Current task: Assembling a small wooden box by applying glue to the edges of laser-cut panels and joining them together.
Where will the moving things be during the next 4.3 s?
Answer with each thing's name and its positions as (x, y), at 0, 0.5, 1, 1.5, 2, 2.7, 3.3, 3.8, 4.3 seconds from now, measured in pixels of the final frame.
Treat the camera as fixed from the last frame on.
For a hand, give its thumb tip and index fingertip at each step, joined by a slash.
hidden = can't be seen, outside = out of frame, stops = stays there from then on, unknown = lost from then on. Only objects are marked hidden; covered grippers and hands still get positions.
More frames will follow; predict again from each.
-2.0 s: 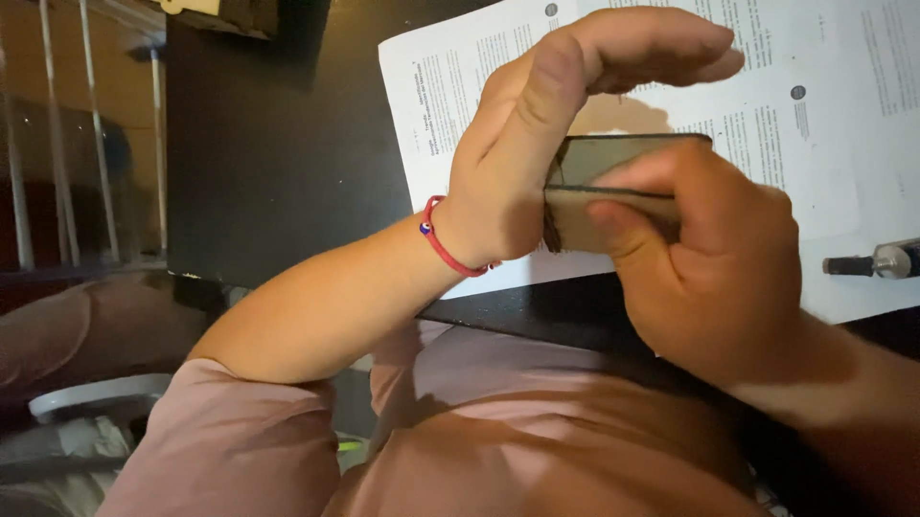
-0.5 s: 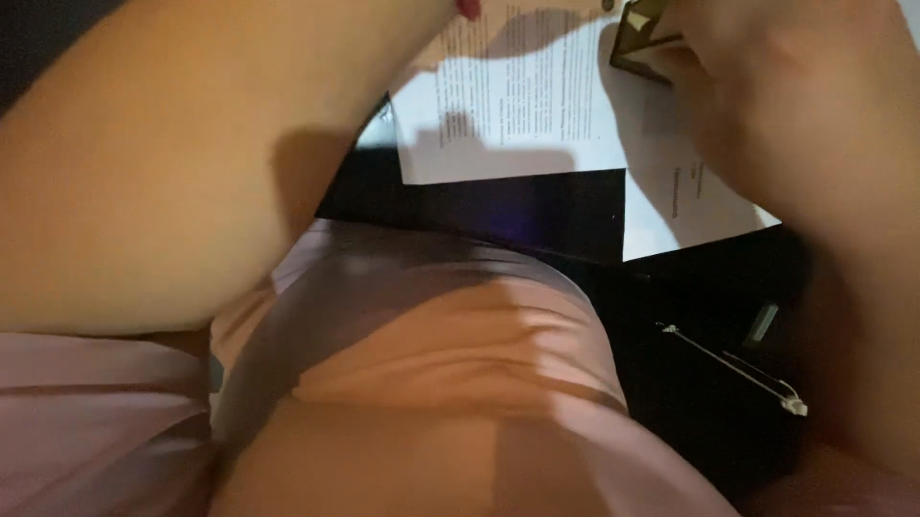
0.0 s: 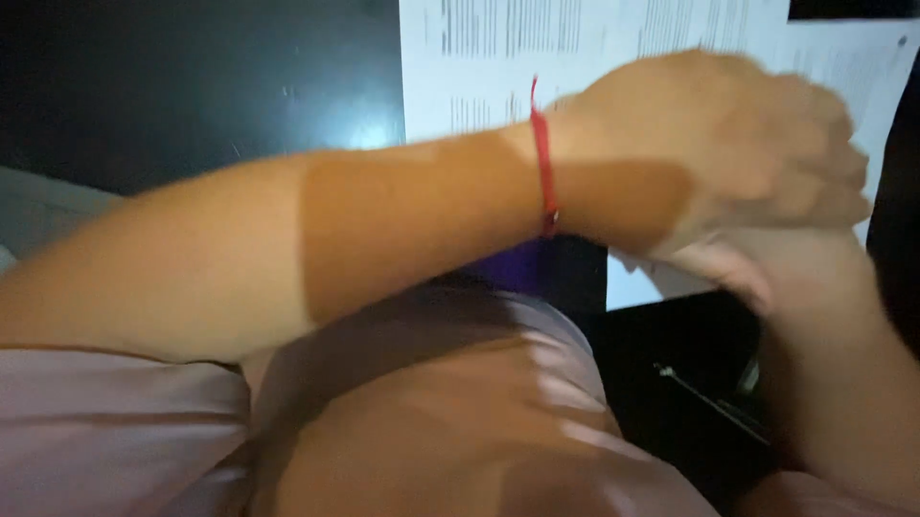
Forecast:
laser-cut wooden panel assembly with QR code: (681, 84) (687, 114) (693, 144) (854, 136) (802, 81) (823, 134) (796, 165) (784, 171) (770, 159)
left hand: (772, 323)/(843, 218) (756, 312)/(828, 268) (658, 105)/(656, 53) (811, 146)/outside (692, 139)/outside (738, 201)/(798, 19) (777, 173)/(833, 70) (741, 130)/(818, 78) (734, 118)/(804, 75)
right hand: (797, 109)/(803, 93) (678, 141)/(681, 121) (671, 179)/(680, 142) (889, 77)/outside outside (734, 234)/outside (694, 221)/outside (733, 210)/(886, 124) (701, 229)/(917, 79)

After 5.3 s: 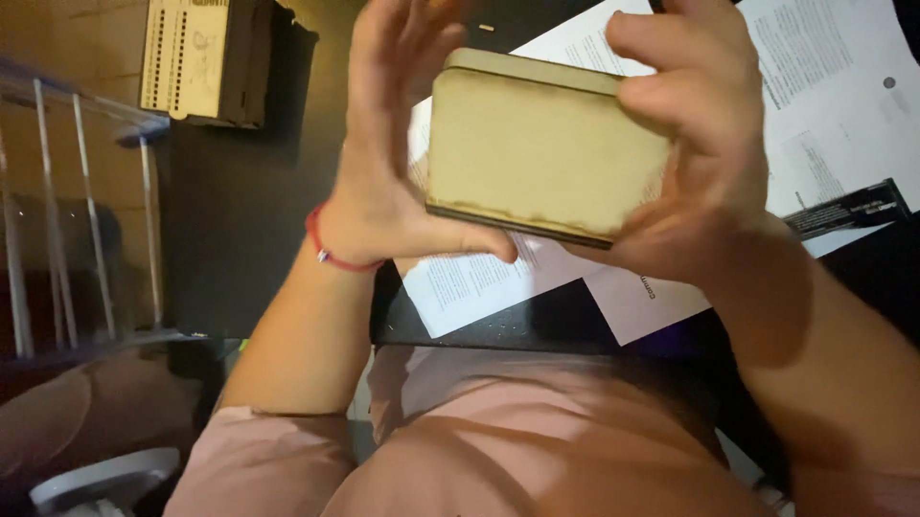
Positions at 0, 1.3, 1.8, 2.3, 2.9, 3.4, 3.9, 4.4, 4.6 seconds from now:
laser-cut wooden panel assembly with QR code: (546, 151) (555, 128) (551, 117) (550, 101) (529, 100) (535, 97) (533, 101) (528, 103) (551, 103)
left hand: (505, 259)/(422, 4) (565, 192)/(503, 43) (581, 199)/(479, 75) (553, 188)/(485, 33) (533, 151)/(484, 41) (542, 170)/(472, 59) (530, 155)/(471, 50) (517, 220)/(473, 53) (574, 232)/(482, 34)
right hand: (529, 225)/(632, 89) (568, 240)/(655, 7) (701, 120)/(482, 82) (637, 164)/(581, 21) (545, 148)/(534, 46) (561, 135)/(552, 37) (549, 146)/(542, 42) (564, 211)/outside (599, 185)/(592, 20)

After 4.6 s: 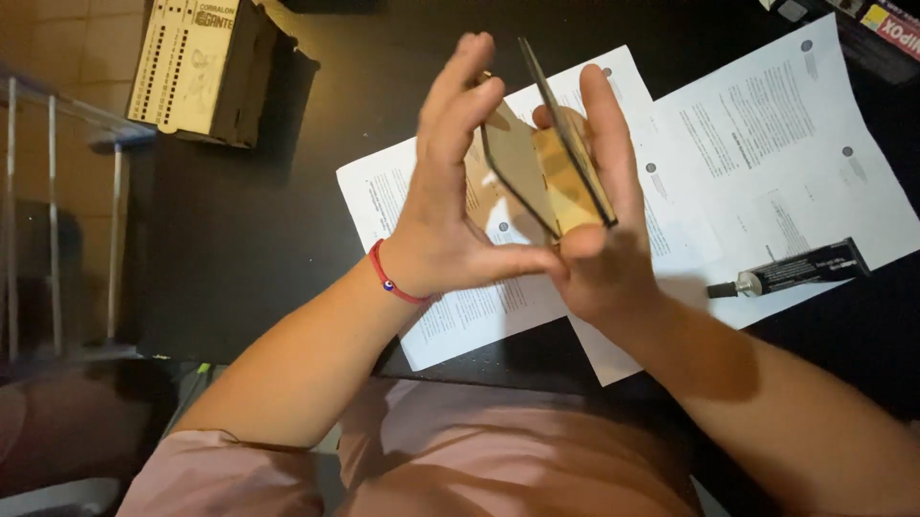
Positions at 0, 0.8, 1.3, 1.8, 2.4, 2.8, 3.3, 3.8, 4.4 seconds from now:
laser-cut wooden panel assembly with QR code: (549, 155) (532, 147) (536, 162) (540, 176) (543, 187) (545, 190) (552, 195) (566, 185) (556, 190)
left hand: (564, 277)/(490, 88) (545, 177)/(495, 80) (544, 188)/(507, 93) (578, 227)/(534, 109) (566, 269)/(539, 118) (566, 265)/(534, 126) (568, 265)/(533, 131) (542, 254)/(521, 102) (512, 279)/(499, 111)
right hand: (594, 237)/(586, 81) (645, 156)/(479, 108) (538, 264)/(572, 58) (531, 274)/(561, 112) (515, 271)/(574, 122) (517, 270)/(563, 137) (517, 266)/(585, 136) (543, 277)/(627, 129) (567, 296)/(630, 107)

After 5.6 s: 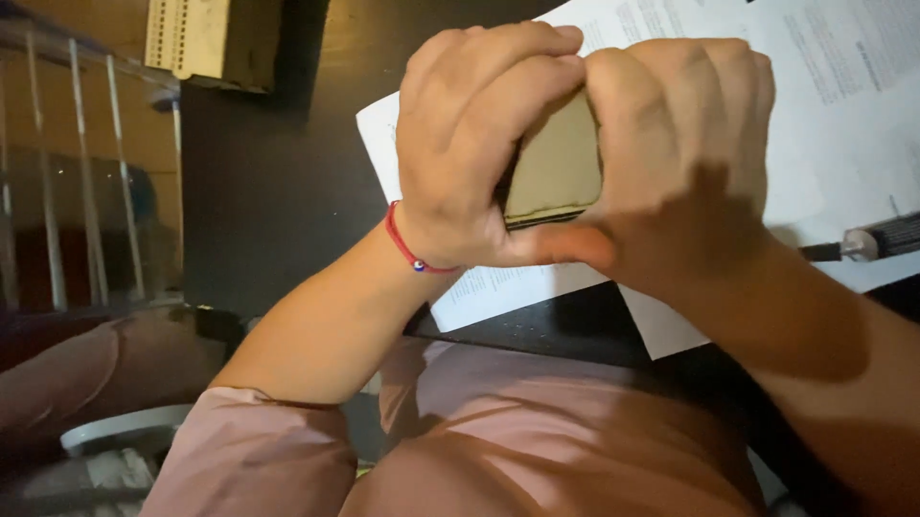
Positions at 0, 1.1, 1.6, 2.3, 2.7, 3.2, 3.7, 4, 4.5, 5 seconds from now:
laser-cut wooden panel assembly with QR code: (568, 155) (561, 140) (666, 26) (581, 113) (532, 98) (555, 112) (610, 110) (611, 85) (585, 54) (583, 60)
left hand: (594, 275)/(570, 71) (613, 254)/(565, 40) (637, 141)/outside (531, 81)/(586, 2) (480, 13)/outside (498, 27)/outside (573, 240)/outside (599, 166)/outside (561, 122)/outside (518, 142)/outside
right hand: (557, 257)/(600, 72) (563, 243)/(601, 53) (578, 110)/outside (566, 117)/(590, 68) (538, 71)/(577, 141) (552, 79)/(576, 119) outside/(661, 23) (637, 39)/outside (600, 125)/(554, 13) (602, 100)/(531, 46)

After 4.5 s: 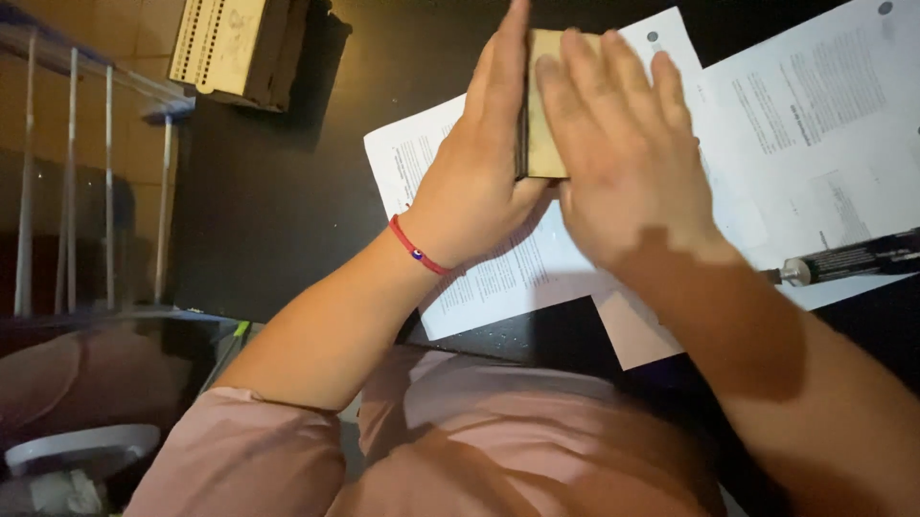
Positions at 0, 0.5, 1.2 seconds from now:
left hand: (546, 158)/(513, 5) (508, 173)/(530, 23) (515, 185)/(541, 35)
right hand: (579, 163)/(543, 69) (582, 140)/(524, 93) (589, 146)/(526, 99)

